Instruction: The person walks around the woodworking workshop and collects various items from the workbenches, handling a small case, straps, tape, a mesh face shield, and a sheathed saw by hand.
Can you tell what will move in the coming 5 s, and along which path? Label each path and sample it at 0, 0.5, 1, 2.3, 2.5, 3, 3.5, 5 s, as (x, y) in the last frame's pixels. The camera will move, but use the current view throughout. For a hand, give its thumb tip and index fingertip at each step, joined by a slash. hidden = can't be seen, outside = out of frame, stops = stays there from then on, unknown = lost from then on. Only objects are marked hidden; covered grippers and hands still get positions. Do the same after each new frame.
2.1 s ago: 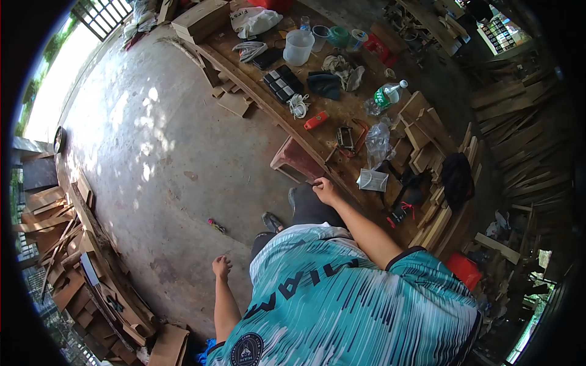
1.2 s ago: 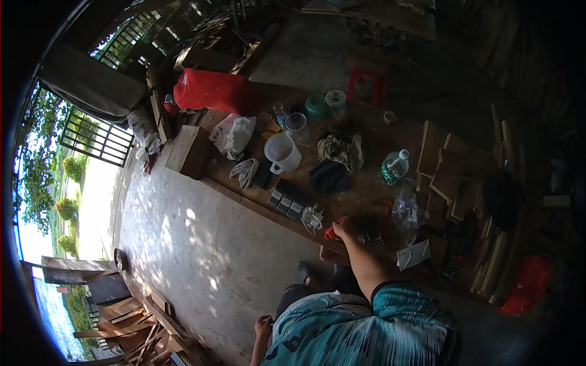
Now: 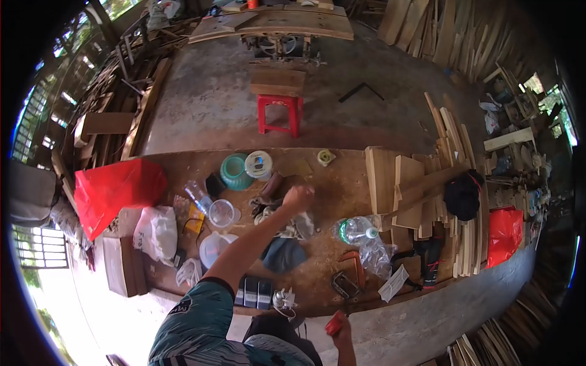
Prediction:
small red case: (335, 323) (319, 338) (333, 337) outside outside (474, 356) (503, 329) (534, 290)
yellowish tape roll: (325, 157) (328, 156) (315, 180) outside outside hidden hidden hidden
left hand: (311, 193)/(310, 189) (330, 170)/(331, 151) (320, 183)/(310, 173) (414, 365)/(409, 364) (429, 365)/outside (470, 346)/(462, 354) (497, 320)/(494, 322) (529, 288)/(527, 289)
right hand: (341, 316)/(337, 316) (324, 333)/(319, 340) (337, 330)/(331, 331) outside outside (465, 356)/(467, 351) (492, 333)/(502, 328) (531, 292)/(529, 289)

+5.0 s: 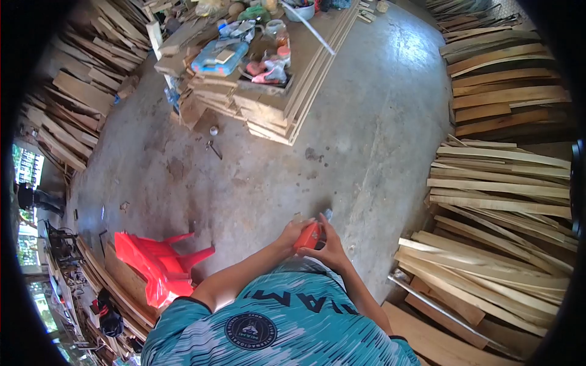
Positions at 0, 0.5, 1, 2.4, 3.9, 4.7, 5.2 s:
small red case: (309, 237) (376, 128) (401, 89) (358, 6) outside stops
yellowish tape roll: hidden (346, 126) (358, 37) outside hidden hidden hidden
left hand: (312, 219)/(315, 223) (341, 113)/(349, 122) (352, 31)/(361, 35) outside (377, 36)/(378, 41) (378, 68)/(377, 72) (392, 71)/(391, 74)
right hand: (301, 253)/(321, 217) (385, 115)/(375, 114) (414, 77)/(400, 80) (354, 2)/(354, 4) outside (338, 19)/(336, 20) (337, 30)/(335, 31)

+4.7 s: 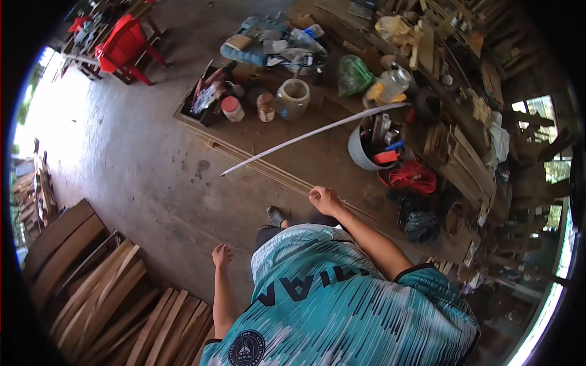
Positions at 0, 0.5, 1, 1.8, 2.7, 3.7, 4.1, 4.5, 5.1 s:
left hand: (225, 244)/(225, 243) (231, 267)/(232, 266) (205, 248)/(206, 249) (118, 201)/(120, 202) (101, 157)/(102, 158) (68, 144)/(70, 145) (70, 135)/(72, 138) (59, 121)/(60, 121) (58, 109)/(59, 110)
right hand: (311, 197)/(312, 195) (233, 176)/(233, 172) (225, 168)/(229, 163) (218, 143)/(218, 131) (110, 81)/(114, 83) unknown

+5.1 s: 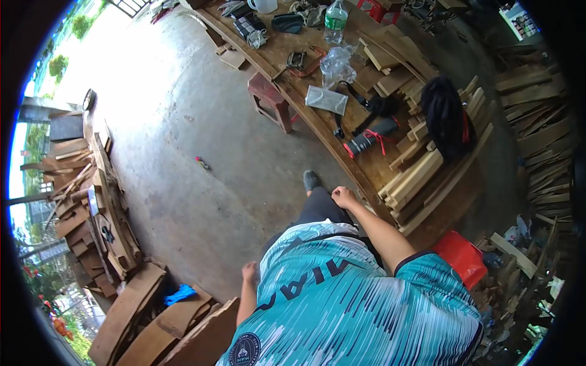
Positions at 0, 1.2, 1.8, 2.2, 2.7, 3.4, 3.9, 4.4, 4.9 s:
black mesh face shield with straps: (374, 106) (383, 112) (360, 79) (371, 64) (389, 38) (370, 84) (354, 71) (316, 53) (304, 70)
left hand: (255, 260)/(257, 260) (239, 98)/(237, 101) (337, 56)/(342, 44) (347, 34)/(354, 30) (358, 14)/(368, 2) (368, 59)/(376, 46) (341, 41)/(340, 34) (281, 18)/(276, 12) (299, 33)/(281, 27)
right hand: (332, 194)/(334, 193) (378, 101)/(393, 109) (381, 63)/(377, 74) (394, 77)/(403, 73) (419, 65)/(424, 61) (382, 53)/(388, 56) (377, 63)/(377, 72) (371, 61)/(371, 69) (345, 82)/(341, 88)

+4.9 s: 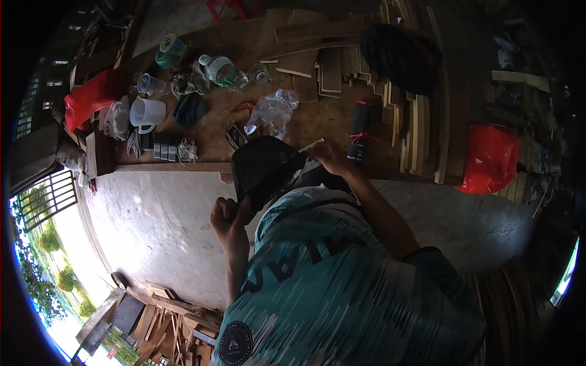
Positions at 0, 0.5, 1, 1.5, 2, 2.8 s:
black mesh face shield with straps: (266, 168) (317, 144) (318, 131) stops
saw in dark sheath with red trim: (359, 132) (359, 132) (388, 127) (348, 210) (185, 299) outside
left hand: (248, 200)/(231, 217) (327, 147)/(316, 150) (287, 153)/(288, 144) (232, 202)/(232, 202) (227, 209)/(232, 203) (342, 262)/(345, 258)
right hand: (310, 151)/(310, 156) (344, 140)/(369, 131) (356, 143)/(360, 139) (360, 181)/(371, 169) (327, 197)/(337, 186) (375, 292)/(377, 291)

